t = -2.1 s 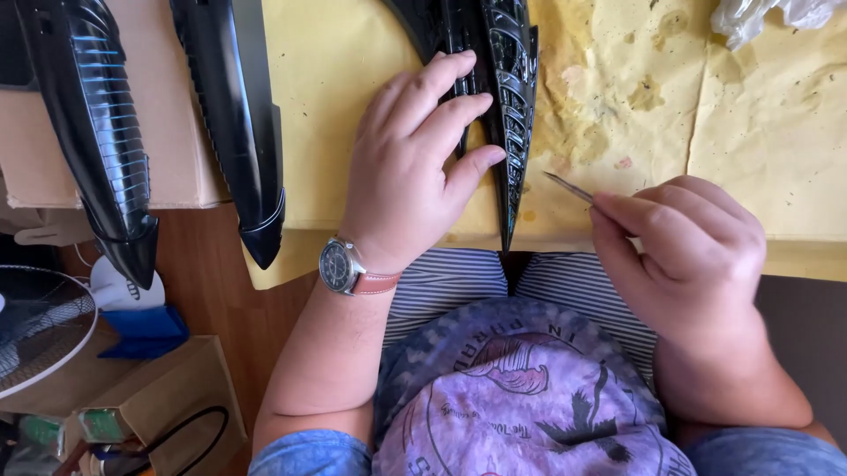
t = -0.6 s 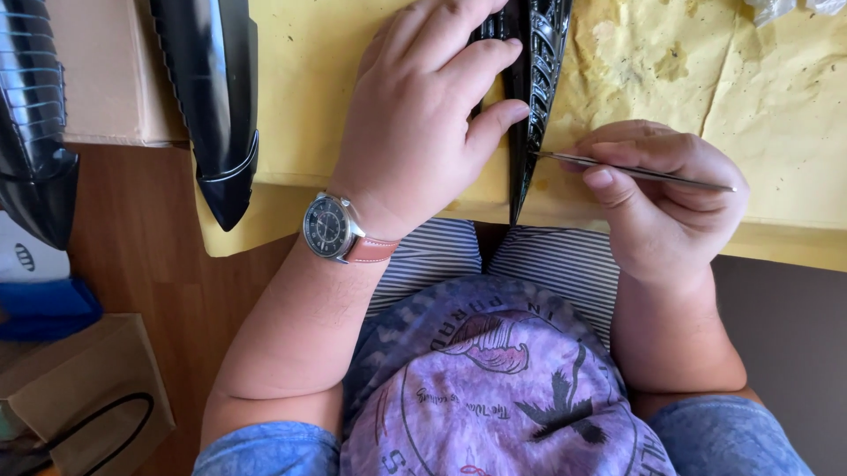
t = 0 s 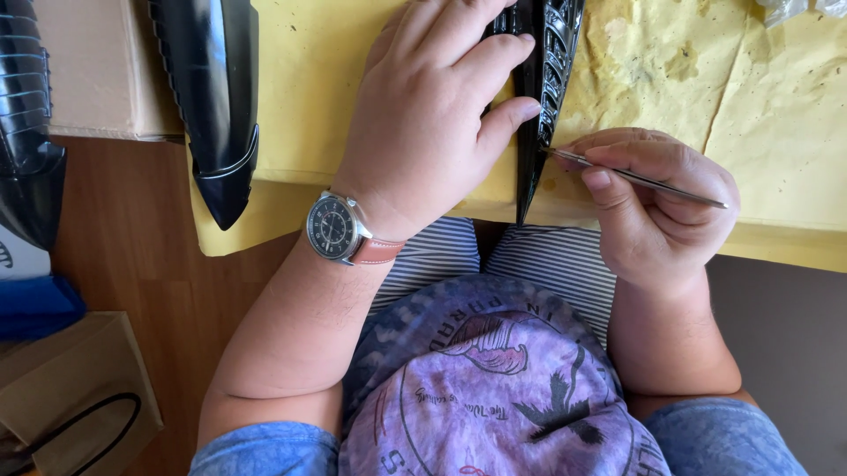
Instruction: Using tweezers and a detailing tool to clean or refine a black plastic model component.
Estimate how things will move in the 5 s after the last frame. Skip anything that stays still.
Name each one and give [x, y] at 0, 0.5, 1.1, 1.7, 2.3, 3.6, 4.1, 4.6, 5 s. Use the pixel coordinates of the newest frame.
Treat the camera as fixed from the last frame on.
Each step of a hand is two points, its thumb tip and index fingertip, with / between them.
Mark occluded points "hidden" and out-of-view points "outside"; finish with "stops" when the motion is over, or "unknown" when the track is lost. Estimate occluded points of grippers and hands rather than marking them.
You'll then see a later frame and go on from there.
metal tweezers: [635, 178] [653, 120] [652, 119] [645, 157] [642, 176] [648, 171] [648, 170] [646, 174] [644, 166]
right hand: [588, 163]/[595, 158] [601, 110]/[599, 118] [599, 112]/[600, 119] [595, 142]/[596, 141] [597, 155]/[597, 153] [603, 154]/[596, 154] [599, 153]/[595, 151] [595, 160]/[589, 160] [595, 155]/[589, 149]

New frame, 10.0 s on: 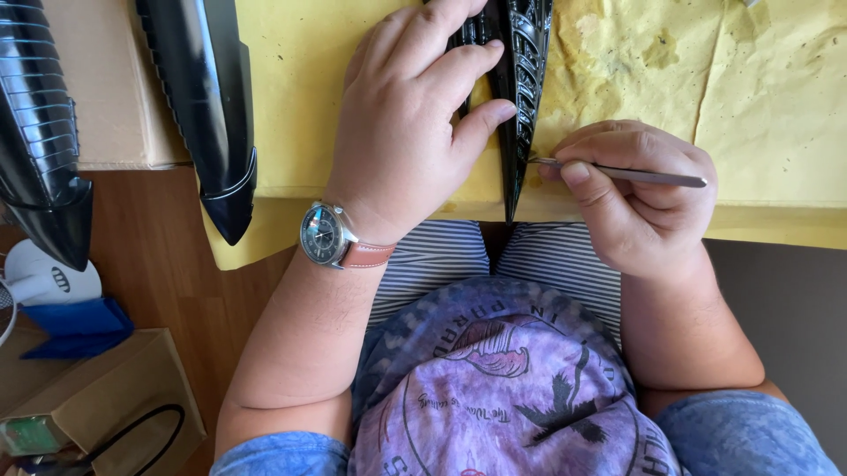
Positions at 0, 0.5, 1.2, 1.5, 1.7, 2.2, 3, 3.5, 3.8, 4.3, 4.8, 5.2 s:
metal tweezers: [615, 173] [619, 169] [622, 164] [622, 163] [616, 165] [615, 164] [614, 166] [619, 162] [618, 158] [619, 226] [598, 225] [596, 225]
right hand: [569, 159]/[564, 156] [573, 160]/[569, 157] [573, 157]/[569, 154] [575, 156]/[571, 153] [569, 157]/[564, 150] [566, 156]/[564, 150] [567, 156]/[565, 150] [572, 151]/[565, 148] [572, 151]/[566, 145] [587, 209]/[577, 199] [566, 207]/[559, 195] [564, 205]/[556, 193]

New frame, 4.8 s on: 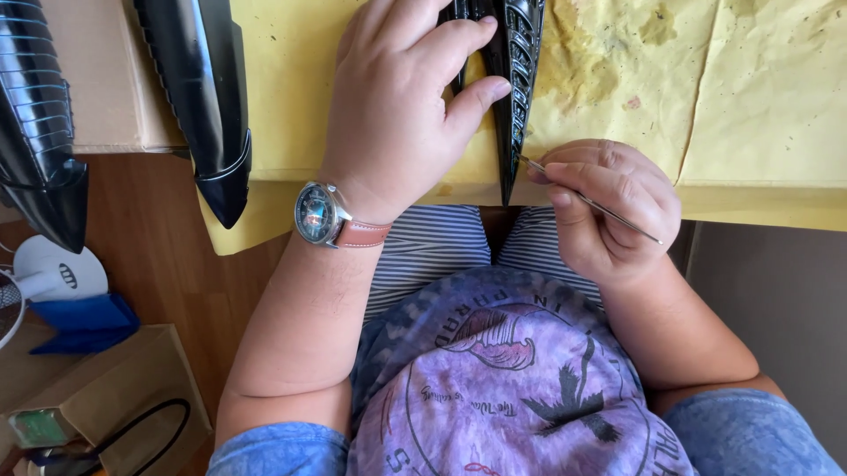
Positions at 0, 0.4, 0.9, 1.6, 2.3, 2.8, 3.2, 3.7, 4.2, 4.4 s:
metal tweezers: [590, 201] [589, 201] [591, 200] [593, 200] [592, 210] [593, 216] stops
right hand: [557, 183]/[551, 172] [556, 181]/[548, 170] [556, 181]/[549, 170] [560, 182]/[550, 173] [557, 198]/[548, 185] [559, 201]/[547, 188] [557, 207]/[546, 194] stops

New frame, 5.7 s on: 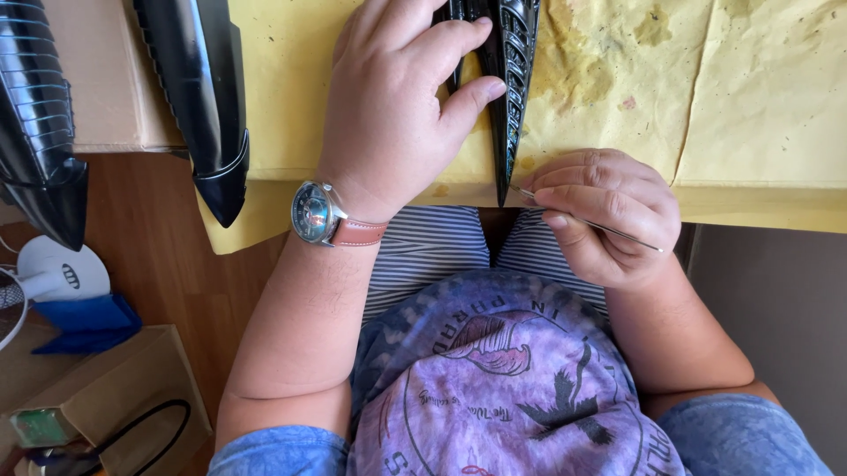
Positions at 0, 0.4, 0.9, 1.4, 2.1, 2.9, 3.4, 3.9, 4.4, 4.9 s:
metal tweezers: [588, 221] [620, 187] [624, 117] [583, 132] [586, 141] [577, 145] [576, 145] [578, 150] stops
right hand: [555, 209]/[542, 197] [580, 182]/[578, 162] [594, 107]/[595, 100] [554, 114]/[550, 110] [560, 125]/[554, 121] [550, 125]/[546, 123] [549, 128]/[546, 123] [552, 129]/[550, 127] [554, 131]/[551, 129] [556, 138]/[554, 133]

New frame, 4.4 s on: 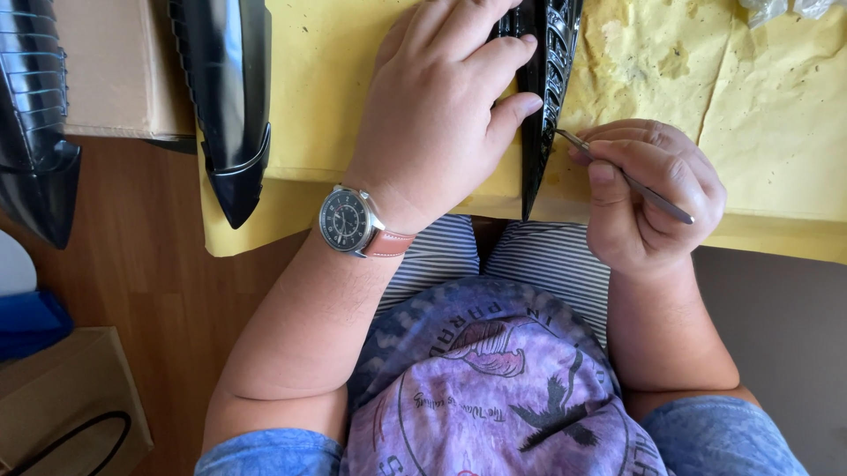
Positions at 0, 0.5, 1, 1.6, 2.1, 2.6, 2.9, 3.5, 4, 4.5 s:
metal tweezers: [625, 175] [627, 178] [645, 150] [648, 142] [646, 141] [645, 148] [646, 156] [647, 152] stops
right hand: [603, 154]/[595, 151] [606, 160]/[598, 155] [618, 138]/[608, 136] [618, 129]/[606, 129] [612, 128]/[604, 128] [615, 132]/[602, 130] [619, 137]/[607, 134] [620, 135]/[603, 136] [619, 137]/[605, 134] [618, 134]/[602, 127]

